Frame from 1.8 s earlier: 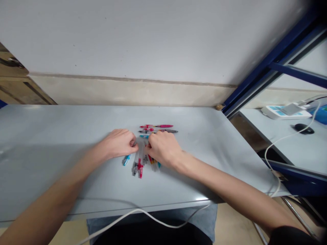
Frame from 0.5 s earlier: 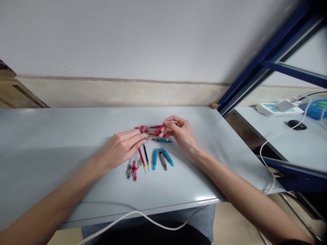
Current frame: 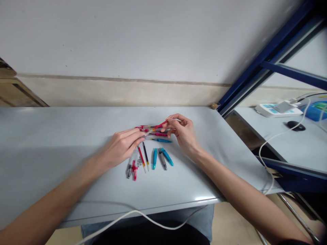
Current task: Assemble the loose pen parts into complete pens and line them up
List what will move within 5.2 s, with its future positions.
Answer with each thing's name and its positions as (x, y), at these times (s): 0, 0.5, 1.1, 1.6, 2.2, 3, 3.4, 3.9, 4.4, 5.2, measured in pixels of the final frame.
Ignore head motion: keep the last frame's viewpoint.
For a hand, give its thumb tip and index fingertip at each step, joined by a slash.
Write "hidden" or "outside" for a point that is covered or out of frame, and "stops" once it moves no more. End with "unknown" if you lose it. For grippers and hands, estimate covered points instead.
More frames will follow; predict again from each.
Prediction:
red ink refill: (161, 126) (147, 135) hidden hidden hidden (148, 135) hidden hidden hidden hidden
blue pen grip section: (168, 157) (168, 157) (168, 157) (168, 157) (168, 157) (168, 157) (168, 157) (168, 157) (167, 154) (152, 132)
small metal spring: (139, 162) (139, 162) (139, 162) (139, 162) (139, 161) (153, 134) hidden hidden hidden hidden
left hand: (143, 140)/(147, 137) (141, 137)/(142, 136) (147, 144)/(143, 144) (138, 134)/(138, 137) (139, 135)/(141, 138) (141, 138)/(143, 140) (146, 143)/(145, 144) (144, 141)/(148, 139) (143, 140)/(146, 140) (143, 138)/(143, 141)
right hand: (169, 118)/(168, 122) (154, 133)/(155, 136) (151, 139)/(151, 146) (146, 151)/(144, 152) (141, 161)/(139, 160) (153, 133)/(158, 132) (148, 140)/(152, 138) (166, 168)/(160, 148) (173, 161)/(163, 147) (154, 132)/(151, 132)

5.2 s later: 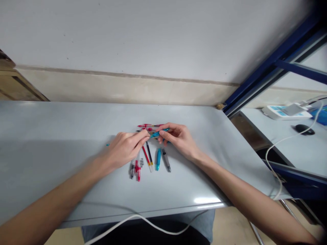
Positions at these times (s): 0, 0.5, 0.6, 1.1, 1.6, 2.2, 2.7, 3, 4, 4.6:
blue pen grip section: (160, 133) (158, 135) (159, 135) (161, 136) (156, 138) (159, 139) (164, 131) stops
left hand: (147, 138)/(146, 140) (146, 138)/(147, 138) (146, 137)/(147, 138) (146, 138)/(148, 137) (147, 140)/(151, 135) (149, 141)/(157, 134) (145, 136)/(144, 141) stops
right hand: (159, 132)/(156, 131) (160, 131)/(157, 132) (159, 132)/(156, 133) (158, 133)/(156, 133) (158, 134)/(156, 139) (155, 140)/(152, 135) (163, 131)/(161, 129) (166, 130)/(163, 128) (172, 129)/(167, 128) (168, 129)/(165, 128)

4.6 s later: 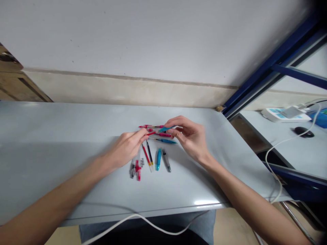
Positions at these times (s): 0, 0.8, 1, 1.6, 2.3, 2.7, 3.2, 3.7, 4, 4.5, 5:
blue pen grip section: (165, 129) (163, 136) (160, 132) (159, 136) (160, 139) (158, 137) (158, 140) (159, 138) (160, 140) (158, 139) (160, 135)
left hand: (147, 137)/(146, 142) (141, 141)/(164, 128) (144, 136)/(157, 126) (152, 140)/(152, 139) (148, 140)/(156, 139) (151, 140)/(153, 138) (152, 141)/(154, 141) (151, 141)/(154, 139) (152, 143)/(157, 139) (151, 142)/(156, 138) (150, 138)/(149, 137)
right hand: (169, 129)/(166, 128) (159, 134)/(156, 136) (160, 134)/(155, 130) (158, 136)/(156, 137) (161, 130)/(164, 148) (157, 135)/(158, 138) (158, 135)/(160, 146) (161, 131)/(162, 146) (163, 129)/(169, 150) (161, 131)/(171, 153) (165, 128)/(167, 149)

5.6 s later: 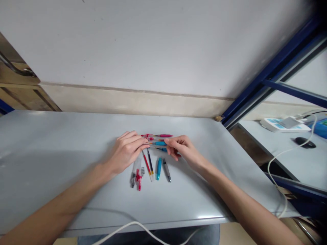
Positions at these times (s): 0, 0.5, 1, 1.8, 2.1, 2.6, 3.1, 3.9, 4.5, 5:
blue pen grip section: (161, 144) (163, 150) (162, 150) hidden hidden (163, 150) stops
clear pen barrel with gray clip: (134, 176) (134, 176) (134, 176) (133, 178) (135, 159) (152, 143) (152, 143) (151, 143) (151, 142) hidden
black ink refill: (150, 163) (150, 163) (150, 163) hidden hidden (169, 148) (169, 139) (164, 137) (164, 136) (157, 143)
left hand: (149, 145)/(149, 144) (147, 150)/(148, 148) (146, 147)/(145, 145) (136, 160)/(127, 167) (136, 153)/(129, 158) (147, 140)/(142, 144) (149, 144)/(154, 144) (151, 145)/(153, 145) (149, 143)/(150, 146) (152, 146)/(153, 146)
right hand: (164, 139)/(169, 155) (162, 151)/(169, 156) (164, 152)/(170, 154) (149, 156)/(153, 157) (150, 155)/(151, 156) (161, 141)/(168, 149) (172, 131)/(172, 138) (172, 130)/(171, 134) (173, 130)/(172, 134) (161, 142)/(160, 145)

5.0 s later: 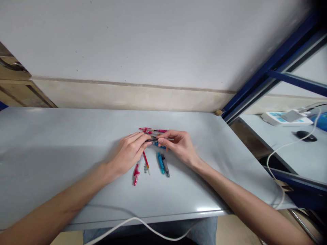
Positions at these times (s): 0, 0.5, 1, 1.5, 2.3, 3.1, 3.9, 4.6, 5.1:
gray pen grip section: (166, 166) (166, 166) (166, 166) (166, 166) (166, 166) (166, 166) (167, 161) (160, 134) (161, 140)
small metal spring: (146, 169) (146, 169) (146, 163) (145, 158) (156, 139) hidden hidden hidden hidden
left hand: (150, 142)/(151, 143) (153, 149)/(155, 149) (145, 139)/(145, 144) (145, 141)/(145, 147) (147, 142)/(147, 147) (153, 149)/(152, 152) (149, 144)/(148, 146) (148, 145)/(151, 144) (148, 145)/(148, 148)
right hand: (159, 138)/(158, 141) (153, 146)/(157, 156) (142, 176)/(142, 165) (145, 162)/(147, 158) (159, 139)/(163, 138) (157, 139)/(157, 153) (167, 170)/(159, 154) (159, 135)/(155, 123) (159, 142)/(156, 141)

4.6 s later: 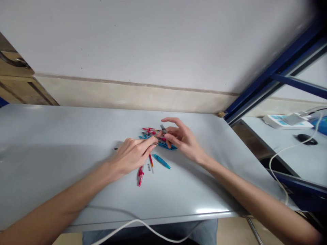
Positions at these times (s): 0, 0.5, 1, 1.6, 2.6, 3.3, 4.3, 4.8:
gray pen grip section: (166, 134) (166, 141) (168, 140) (165, 139) (165, 143) (166, 143) (169, 140) (169, 138)
left hand: (152, 145)/(154, 145) (152, 145)/(152, 148) (153, 145)/(152, 148) (153, 144)/(152, 147) (150, 144)/(164, 135) (156, 146)/(157, 144) (152, 142)/(153, 140) (152, 140)/(154, 139)
right hand: (165, 135)/(161, 123) (164, 143)/(160, 141) (164, 142)/(162, 140) (166, 140)/(162, 140) (166, 144)/(157, 141) (168, 138)/(168, 147) (168, 140)/(168, 130) (169, 135)/(168, 136)

